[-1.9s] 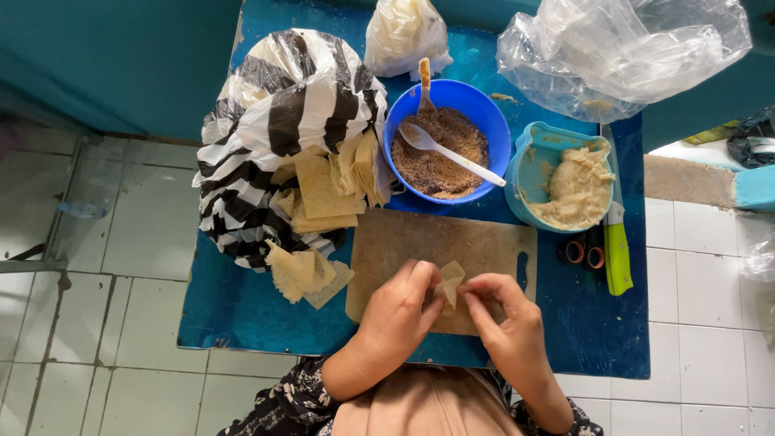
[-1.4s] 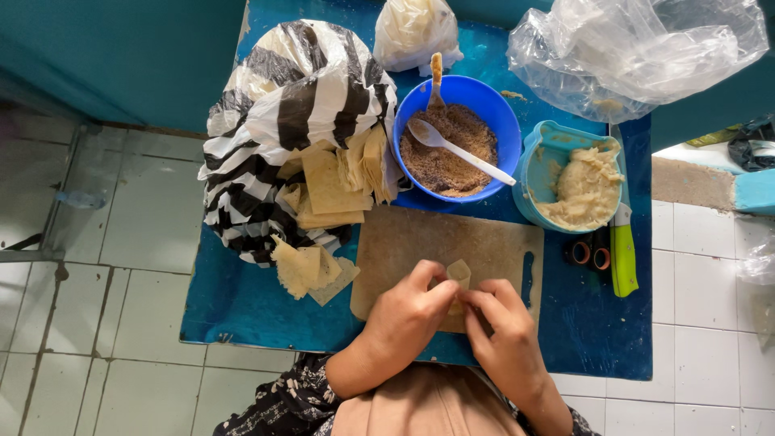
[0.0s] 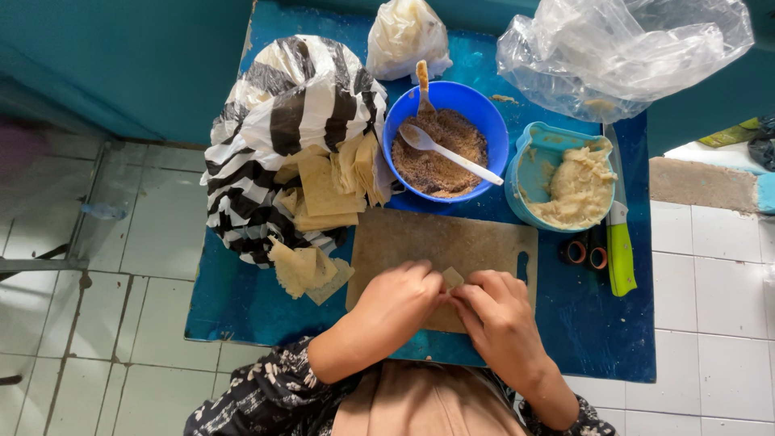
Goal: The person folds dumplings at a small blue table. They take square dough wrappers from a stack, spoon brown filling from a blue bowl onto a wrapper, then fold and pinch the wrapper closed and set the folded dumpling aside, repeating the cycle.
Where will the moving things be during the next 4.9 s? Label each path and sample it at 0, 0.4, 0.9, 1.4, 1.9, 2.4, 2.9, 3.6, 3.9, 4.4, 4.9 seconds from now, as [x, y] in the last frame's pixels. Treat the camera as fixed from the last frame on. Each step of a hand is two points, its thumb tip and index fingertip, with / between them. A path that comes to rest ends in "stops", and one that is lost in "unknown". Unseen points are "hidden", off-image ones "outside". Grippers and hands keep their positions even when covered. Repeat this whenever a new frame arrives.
folded dough wrapper roll: [452, 283] [449, 281] [448, 280] [450, 277] [457, 276] [445, 266] [573, 123] hidden hidden hidden hidden
square dough wrapper stack, thinning to one sheet: [325, 187] [325, 187] [325, 187] [325, 187] [325, 187] [325, 187] [325, 187] [325, 187] [325, 180] [362, 184] [469, 317]
left hand: [441, 300]/[431, 294] [440, 291]/[427, 282] [431, 311]/[440, 287] [432, 299]/[440, 277] [432, 293]/[443, 258] [385, 278]/[379, 247] [387, 277]/[383, 246] [307, 235]/[300, 219] [310, 233]/[303, 212] [329, 235]/[315, 212] [432, 327]/[475, 279]
right hand: [456, 304]/[458, 293] [454, 307]/[455, 297] [455, 299]/[454, 287] [456, 295]/[459, 282] [459, 291]/[459, 273] [465, 284]/[454, 253] [583, 154]/[595, 142] [377, 231]/[359, 211] [332, 207]/[339, 198] [370, 173]/[370, 170] [448, 339]/[462, 328]

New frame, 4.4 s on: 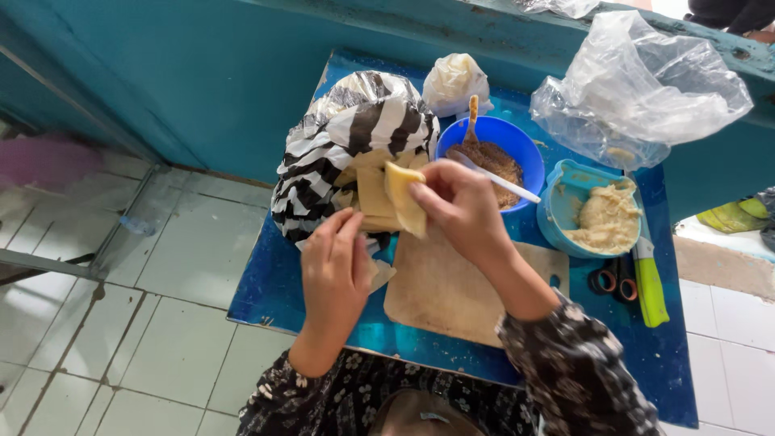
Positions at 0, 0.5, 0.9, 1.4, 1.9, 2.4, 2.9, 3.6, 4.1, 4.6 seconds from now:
square dough wrapper stack, thinning to one sheet: [406, 197] [502, 328] [468, 370] [437, 340] [447, 353] [469, 352] [444, 351] [457, 378] [432, 343] [462, 349]
thin square dough wrapper: hidden hidden hidden [543, 390] [538, 382] [541, 364] [598, 329] [616, 342] stops
thin square dough wrapper: hidden hidden hidden hidden hidden hidden hidden hidden [603, 349] [594, 328]
left hand: [368, 241]/[360, 217] [465, 334]/[506, 298] [481, 367]/[506, 319] [463, 336]/[469, 326] [475, 359]/[477, 353] [494, 364]/[504, 362] [413, 305]/[472, 292] [454, 357]/[480, 313] [404, 306]/[437, 274] [426, 321]/[476, 294]
right hand: [414, 188]/[413, 187] [476, 358]/[492, 344] [488, 370]/[479, 366] [545, 367]/[556, 350] [524, 375]/[548, 355] [522, 371]/[518, 362] [585, 344]/[594, 330] [462, 372]/[461, 366] [619, 358]/[619, 370] [451, 377]/[470, 358]

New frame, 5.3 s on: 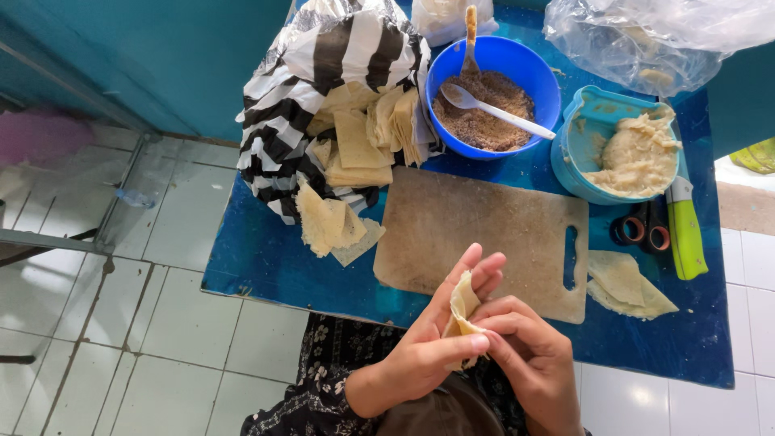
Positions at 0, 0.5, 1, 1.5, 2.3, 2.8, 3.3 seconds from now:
square dough wrapper stack, thinning to one sheet: [461, 312] [439, 301] [467, 300] [483, 295] [467, 246] [453, 202] [449, 205]
thin square dough wrapper: [472, 327] [569, 308] [600, 263] [600, 263] [600, 263] [600, 263] [593, 256]
left hand: [476, 336]/[477, 250] [432, 288]/[451, 249] [431, 276]/[489, 250] [470, 303]/[469, 281] [449, 234]/[452, 222] [431, 197]/[433, 196] [504, 292]/[509, 275]
right hand: [488, 337]/[480, 334] [614, 328]/[595, 314] [497, 314]/[508, 293] [497, 289]/[523, 261] [487, 237]/[483, 226] [473, 200]/[479, 190] [590, 276]/[597, 274]

